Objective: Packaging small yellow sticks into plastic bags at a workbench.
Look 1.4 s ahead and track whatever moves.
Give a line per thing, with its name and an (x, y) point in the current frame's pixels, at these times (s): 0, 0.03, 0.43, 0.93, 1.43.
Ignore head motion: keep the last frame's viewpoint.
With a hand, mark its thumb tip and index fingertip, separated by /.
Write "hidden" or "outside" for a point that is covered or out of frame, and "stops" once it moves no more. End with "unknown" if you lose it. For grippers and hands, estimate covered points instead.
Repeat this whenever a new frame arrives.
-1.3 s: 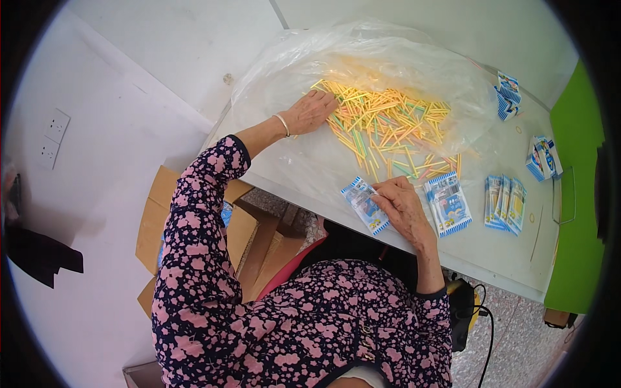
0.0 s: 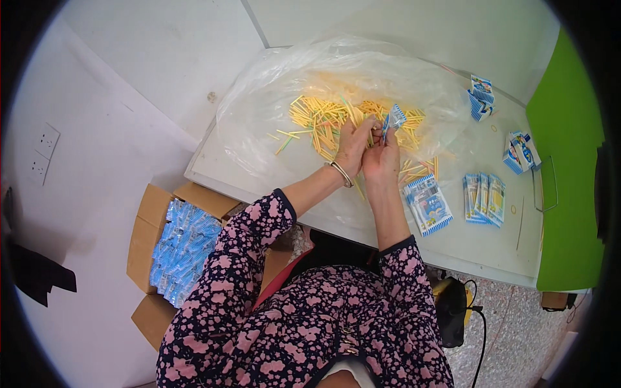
blue and white striped packet: (392, 122) (393, 122) (394, 122) (394, 123) (392, 158)
bunch of small yellow sticks: (358, 119) (357, 118) (358, 115) (355, 110) (364, 97)
left hand: (371, 119)/(380, 125) (373, 120)/(381, 126) (374, 122)/(383, 125) (368, 113)/(374, 116) (370, 83)/(381, 97)
right hand: (392, 128)/(383, 123) (392, 129)/(384, 123) (395, 128)/(385, 122) (404, 127)/(399, 124) (401, 155)/(394, 161)

